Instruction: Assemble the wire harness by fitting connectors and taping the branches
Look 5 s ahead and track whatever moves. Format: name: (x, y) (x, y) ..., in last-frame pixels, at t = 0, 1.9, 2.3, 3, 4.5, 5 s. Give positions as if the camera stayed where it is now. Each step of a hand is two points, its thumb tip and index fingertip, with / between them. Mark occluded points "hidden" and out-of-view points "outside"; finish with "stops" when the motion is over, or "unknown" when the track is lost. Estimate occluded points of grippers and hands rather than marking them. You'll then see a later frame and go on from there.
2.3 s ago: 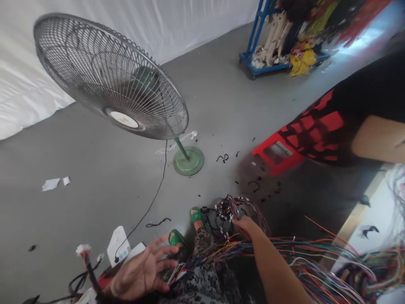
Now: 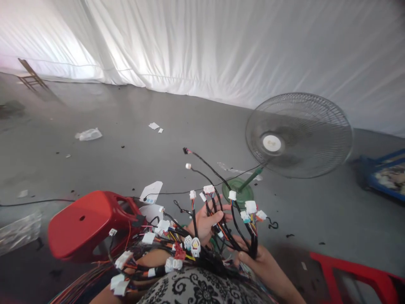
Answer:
bundle of multicolored wire harnesses with white connectors: (206, 241) (210, 242) (209, 244) (208, 245) (210, 251) (214, 253)
left hand: (223, 213)/(221, 197) (239, 221)/(241, 216) (232, 215)/(224, 200) (233, 210)/(221, 200) (232, 212)/(236, 213) (250, 238)/(256, 234)
right hand: (239, 254)/(230, 250) (232, 243)/(226, 234) (232, 243)/(227, 233) (231, 248)/(226, 238) (237, 245)/(234, 239) (239, 240)/(238, 226)

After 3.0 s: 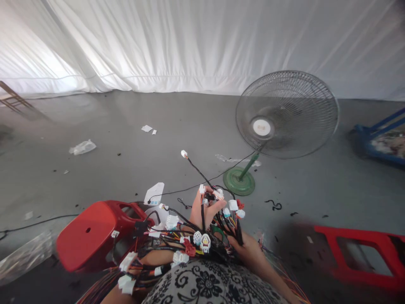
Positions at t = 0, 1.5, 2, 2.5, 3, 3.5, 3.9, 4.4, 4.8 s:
bundle of multicolored wire harnesses with white connectors: (206, 238) (206, 244) stops
left hand: (224, 202)/(213, 194) (223, 203)/(227, 203) (240, 226)/(246, 221) (232, 215)/(233, 210) (230, 205)/(227, 207) (230, 205)/(227, 205) (232, 208)/(229, 207) (230, 207)/(228, 211) (229, 207)/(228, 204)
right hand: (230, 237)/(224, 228) (233, 234)/(230, 229) (234, 229)/(232, 215) (233, 231)/(232, 233) (237, 221)/(239, 223) (233, 214)/(231, 216) (232, 216)/(231, 219) (234, 220)/(236, 226) (235, 219)/(233, 223)

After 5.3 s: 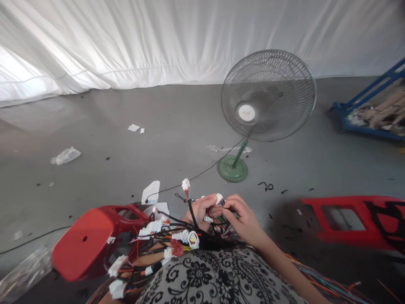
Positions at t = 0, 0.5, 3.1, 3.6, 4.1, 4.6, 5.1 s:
bundle of multicolored wire harnesses with white connectors: (200, 236) (200, 237) (218, 223) (202, 235) stops
left hand: (219, 198)/(219, 198) (219, 198)/(219, 197) (225, 198)/(223, 196) (226, 210)/(231, 206) (222, 213)/(229, 208) (223, 213)/(229, 208) (221, 214)/(224, 205)
right hand: (226, 210)/(226, 212) (225, 209)/(226, 213) (228, 201)/(225, 203) (226, 208)/(221, 208) (223, 210)/(218, 207) (224, 210)/(217, 207) (222, 212)/(221, 194)

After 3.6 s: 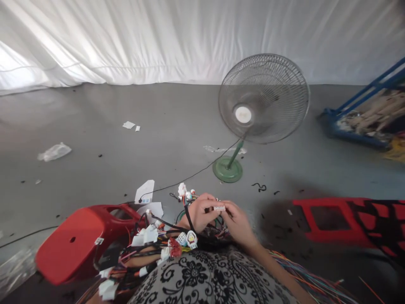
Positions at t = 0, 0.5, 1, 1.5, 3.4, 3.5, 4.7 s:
right hand: (221, 209)/(216, 209) (218, 211)/(212, 208) (218, 211)/(212, 208) (217, 213)/(216, 195) (224, 218)/(219, 212) (224, 218)/(220, 211) (260, 217)/(261, 208)

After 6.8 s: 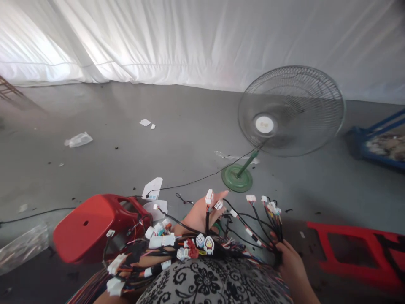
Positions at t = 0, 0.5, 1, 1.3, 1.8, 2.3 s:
bundle of multicolored wire harnesses with white connectors: (209, 242) (207, 243) (207, 244) (207, 244) (208, 232) (197, 227)
left hand: (224, 209)/(228, 194) (221, 210)/(230, 204) (217, 211)/(230, 207) (218, 212)/(228, 206) (210, 193)/(219, 198) (200, 193)/(215, 199)
right hand: (276, 246)/(276, 240) (272, 244)/(270, 238) (270, 244)/(269, 239) (267, 244)/(267, 236) (239, 200)/(233, 188) (273, 218)/(271, 215)

